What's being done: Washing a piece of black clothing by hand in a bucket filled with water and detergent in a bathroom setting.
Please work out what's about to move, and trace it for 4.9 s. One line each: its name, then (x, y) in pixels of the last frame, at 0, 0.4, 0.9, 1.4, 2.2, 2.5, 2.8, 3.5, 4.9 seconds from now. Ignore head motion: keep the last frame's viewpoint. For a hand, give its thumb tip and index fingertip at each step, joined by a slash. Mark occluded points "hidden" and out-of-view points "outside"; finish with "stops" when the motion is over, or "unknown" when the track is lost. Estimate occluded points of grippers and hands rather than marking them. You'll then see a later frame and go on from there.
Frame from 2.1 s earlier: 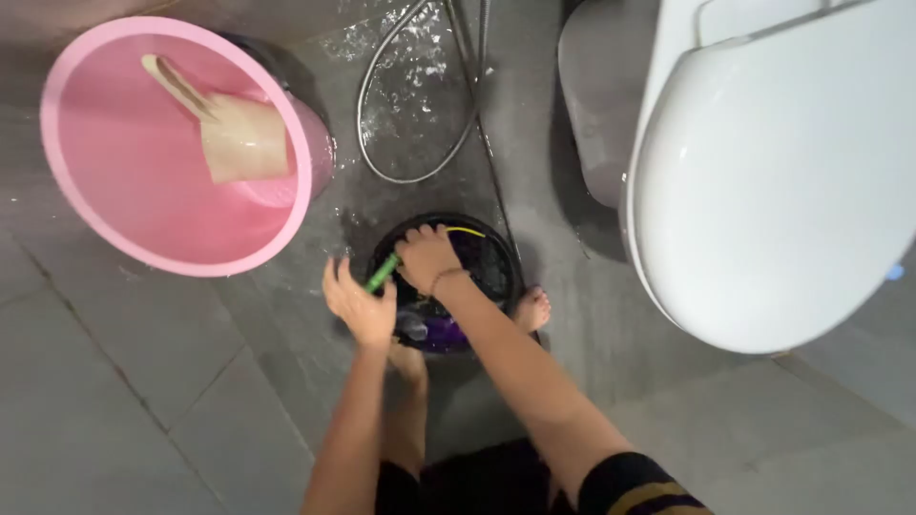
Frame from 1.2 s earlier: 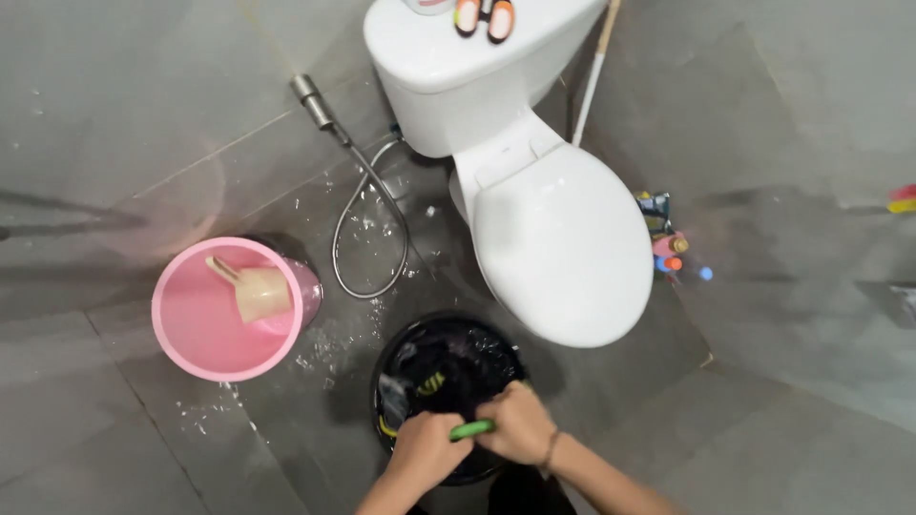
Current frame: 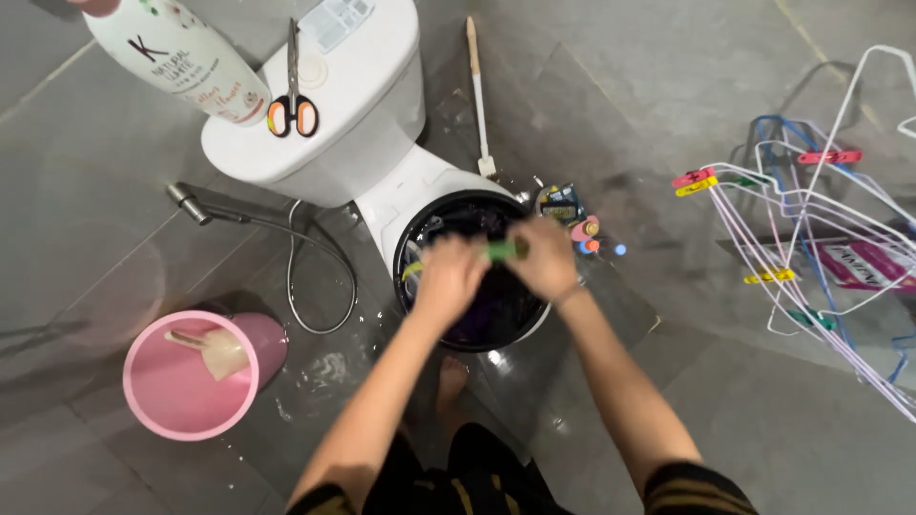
black bucket with yellow handle: (475, 270) (475, 260) (474, 277) (473, 275) (494, 264) (504, 238) (495, 249) stops
small grey garment: (412, 257) (412, 257) (412, 257) (412, 257) (412, 257) (412, 257) (412, 257) (440, 281) (479, 304)
left hand: (481, 264)/(481, 250) (440, 240)/(409, 205) (436, 265)/(408, 224) (436, 268)/(410, 223) (453, 325)/(431, 333) (497, 312)/(440, 298) (484, 312)/(470, 263) (477, 304)/(474, 271) (447, 264)/(482, 260)
right hand: (504, 252)/(512, 239) (501, 224)/(518, 183) (496, 245)/(518, 201) (498, 244)/(521, 195) (561, 253)/(565, 239) (573, 197)/(567, 157) (526, 304)/(487, 252) (523, 278)/(488, 252) (493, 364)/(492, 341)

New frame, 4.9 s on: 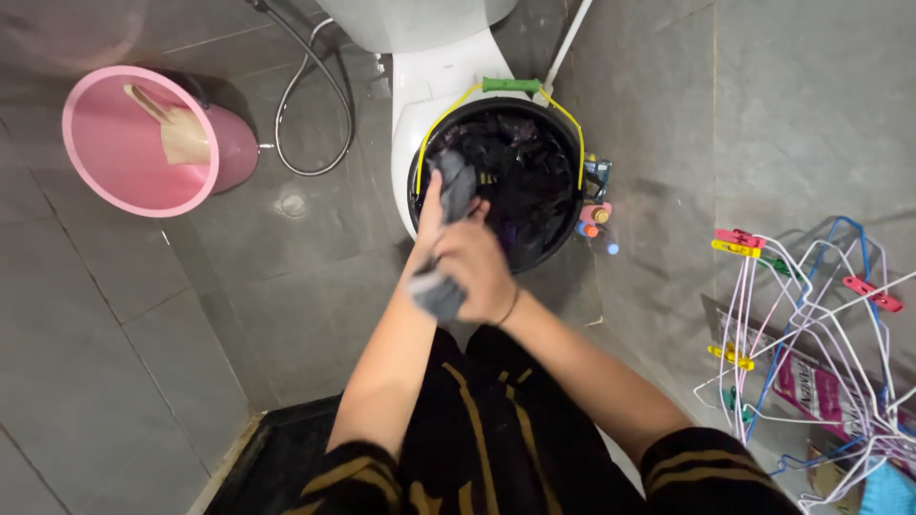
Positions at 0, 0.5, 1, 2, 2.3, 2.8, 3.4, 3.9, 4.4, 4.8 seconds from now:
small grey garment: (447, 229) (467, 192) (464, 200) (453, 196) (441, 172) (428, 160) (446, 170) stops
purple garment: (444, 205) (444, 205) (444, 205) (444, 205) (444, 205) (444, 205) (444, 205) (441, 219) (512, 282) hidden
left hand: (438, 172)/(471, 185) (468, 187)/(485, 195) (460, 186)/(474, 196) (454, 197)/(464, 196) (434, 189)/(438, 196) (479, 235)/(426, 177) (466, 237)/(439, 190) (454, 247)/(450, 245) (448, 227)/(445, 223) (495, 253)/(491, 234)
right hand: (433, 286)/(442, 268) (445, 242)/(440, 223) (446, 201)/(458, 205) (454, 204)/(468, 209) (452, 185)/(460, 142) (441, 196)/(433, 171) (456, 215)/(449, 189) (470, 246)/(469, 238) (501, 260)/(509, 254) (567, 241)/(575, 230)

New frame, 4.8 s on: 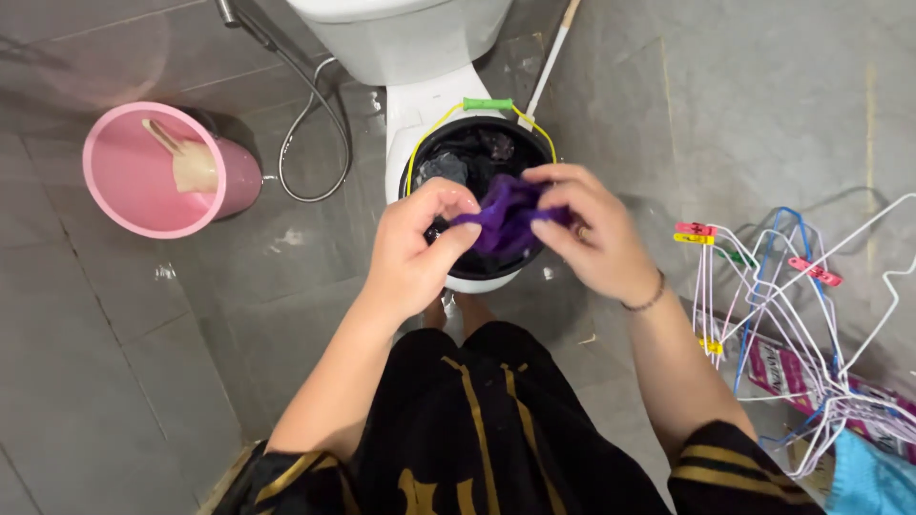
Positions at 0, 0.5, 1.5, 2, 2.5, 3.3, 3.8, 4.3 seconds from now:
purple garment: (505, 216) (476, 172) (471, 203) (480, 203) (480, 198) (511, 173) (475, 215) (475, 218)
left hand: (474, 229)/(470, 213) (455, 239)/(453, 229) (472, 249)/(469, 245) (466, 229)/(487, 246) (481, 227)/(485, 230) (451, 213)/(472, 234) (458, 218)/(468, 218) (457, 223)/(465, 233)
right hand: (539, 225)/(545, 215) (500, 231)/(505, 223) (477, 230)/(480, 222) (454, 299)/(453, 293) (485, 196)/(487, 208) (478, 252)/(483, 237) (456, 244)/(470, 237) (460, 241)/(467, 227)

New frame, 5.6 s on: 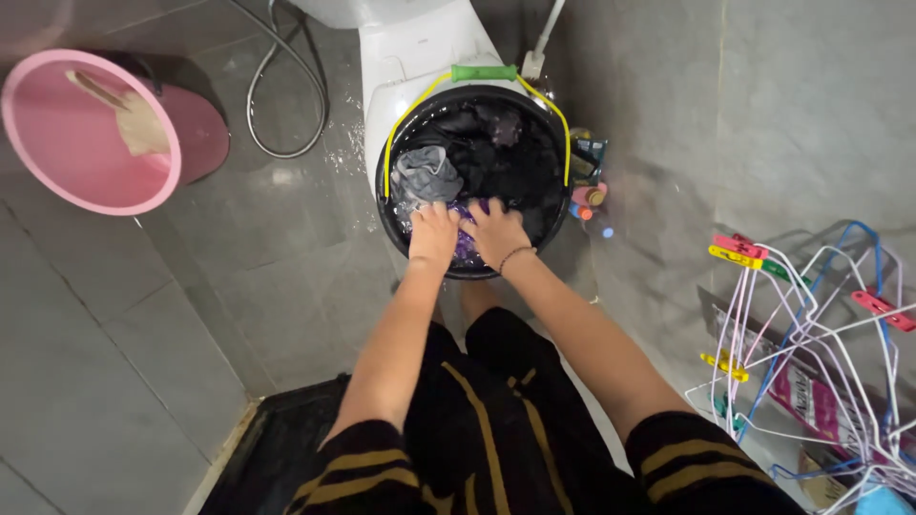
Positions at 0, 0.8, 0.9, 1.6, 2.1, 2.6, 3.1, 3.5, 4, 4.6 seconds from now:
purple garment: (464, 236) (472, 215) (470, 226) (477, 213) (479, 231) (484, 234) (472, 220) (469, 235) (451, 219) (455, 224)
left hand: (447, 224)/(446, 217) (462, 208)/(476, 219) (464, 210)/(478, 213) (457, 205)/(484, 204) (457, 209)/(477, 208) (464, 208)/(485, 214) (457, 202)/(477, 206) (459, 195)/(468, 204) (445, 249)/(441, 207) (437, 210)/(432, 207)
right hand: (478, 246)/(465, 222) (443, 266)/(451, 265) (464, 211)/(474, 218) (479, 232)/(486, 203) (467, 209)/(487, 214) (487, 187)/(493, 183) (453, 264)/(453, 256) (455, 242)/(470, 217) (477, 243)/(457, 205) (459, 227)/(458, 205)

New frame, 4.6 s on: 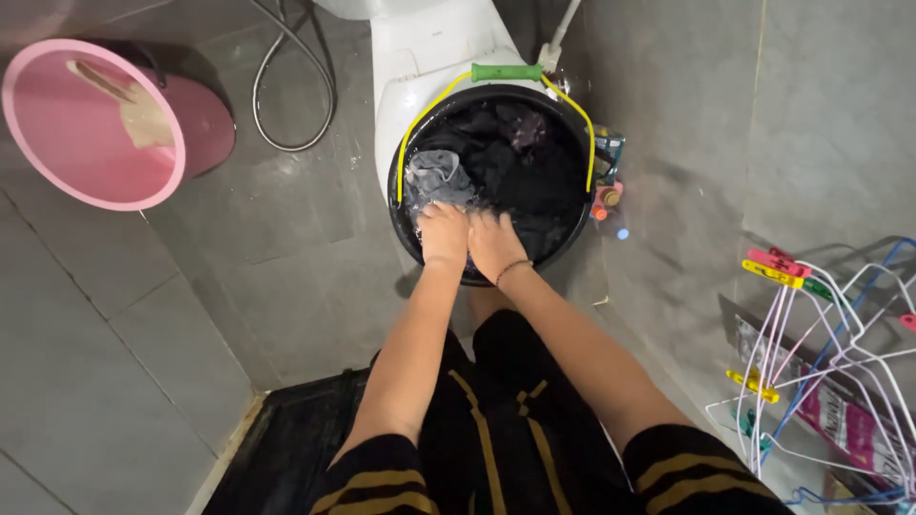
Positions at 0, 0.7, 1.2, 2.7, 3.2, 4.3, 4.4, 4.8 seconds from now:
black garment with yellow print: hidden (467, 168) (470, 208) (501, 260) (486, 207) (516, 258) (531, 267) (495, 195)
left hand: (451, 218)/(445, 215) (452, 211)/(450, 205) (458, 243)/(456, 245) (478, 218)/(500, 226) (465, 211)/(451, 156) (529, 258)/(511, 251) (554, 270)/(520, 267) (456, 182)/(454, 191)
right hand: (473, 236)/(472, 214) (500, 199)/(496, 178) (497, 286)/(493, 268) (458, 295)/(462, 291) (482, 252)/(480, 216) (520, 277)/(532, 218) (545, 269)/(547, 223) (535, 214)/(545, 174)

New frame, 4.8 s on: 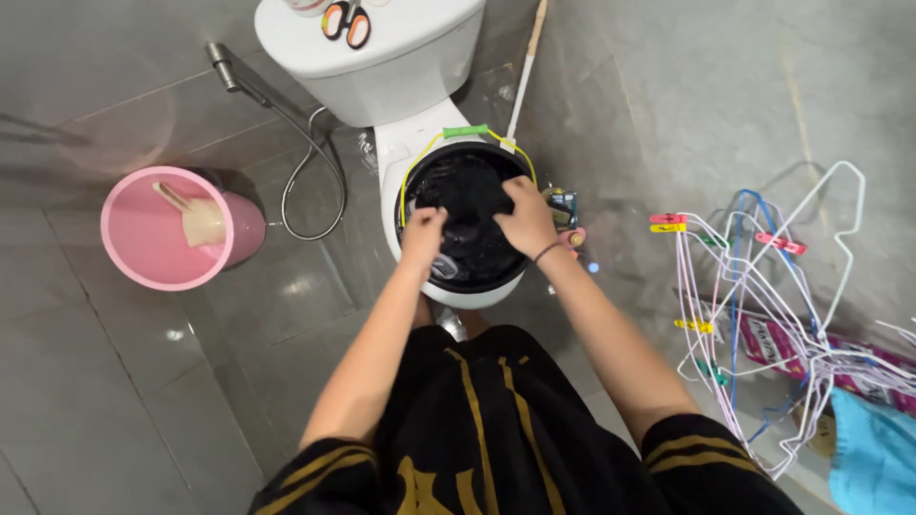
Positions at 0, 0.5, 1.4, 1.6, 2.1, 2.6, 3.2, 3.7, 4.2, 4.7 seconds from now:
black garment with yellow print: (469, 212) (463, 240) (461, 230) (462, 241) (452, 248) (471, 238) (444, 270) (484, 251) (479, 257) (475, 266)
left hand: (441, 208)/(441, 219) (450, 262)/(450, 248) (468, 264)/(458, 248) (437, 237)/(443, 242) (457, 220)/(463, 228) (455, 220)/(467, 224) (450, 225)/(465, 225) (473, 257)/(447, 232) (473, 289)/(471, 261) (471, 284)/(472, 275)
right hand: (498, 216)/(501, 187) (476, 277)/(475, 251) (475, 254)/(475, 210) (477, 251)/(477, 235) (430, 279)/(436, 265) (485, 237)/(483, 204) (442, 301)/(448, 287) (510, 257)/(517, 217) (495, 273)/(492, 254) (482, 271)/(486, 276)

